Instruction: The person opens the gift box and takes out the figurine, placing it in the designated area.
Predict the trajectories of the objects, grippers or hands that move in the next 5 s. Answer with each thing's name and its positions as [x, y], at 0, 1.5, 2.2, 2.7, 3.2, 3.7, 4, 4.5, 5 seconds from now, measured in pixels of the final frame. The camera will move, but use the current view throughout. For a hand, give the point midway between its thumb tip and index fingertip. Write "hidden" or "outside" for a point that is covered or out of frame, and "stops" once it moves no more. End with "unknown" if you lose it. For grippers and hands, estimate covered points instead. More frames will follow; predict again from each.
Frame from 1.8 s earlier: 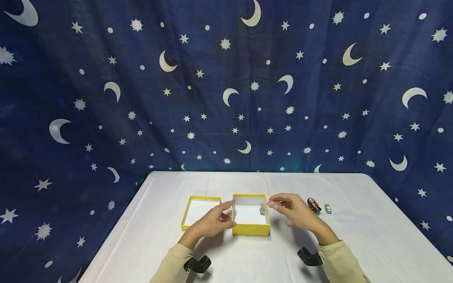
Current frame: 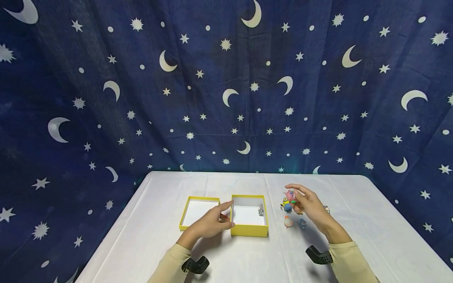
pink and green figurine: [291, 195] [307, 199] [313, 219] [316, 222] [315, 223] stops
right hand: [290, 191] [307, 203] [317, 221] [320, 225] [318, 227] [320, 225] [321, 226] [323, 227] [320, 210]

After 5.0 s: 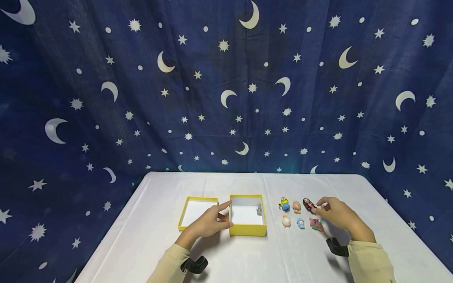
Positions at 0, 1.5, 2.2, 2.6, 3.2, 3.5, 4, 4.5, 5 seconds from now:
right hand: [318, 209] [283, 206] [263, 204] [257, 209] [256, 213] stops

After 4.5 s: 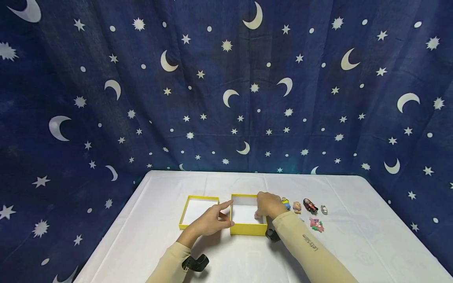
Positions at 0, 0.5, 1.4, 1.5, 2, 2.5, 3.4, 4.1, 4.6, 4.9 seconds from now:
small gray and white figurine: hidden hidden [257, 207] [257, 205] [259, 201] [263, 197] [279, 201] [284, 202] [295, 202] [307, 202]
right hand: [260, 214] [260, 212] [257, 211] [257, 209] [258, 202] [263, 198] [279, 202] [285, 203] [295, 202] [307, 203]

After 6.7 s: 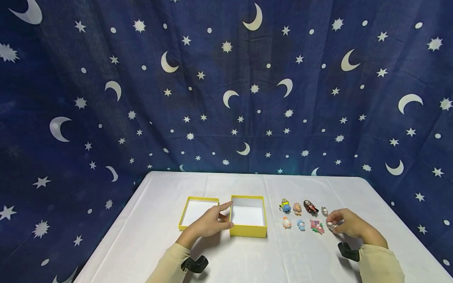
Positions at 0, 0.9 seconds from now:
right hand: [334, 228] [325, 209]

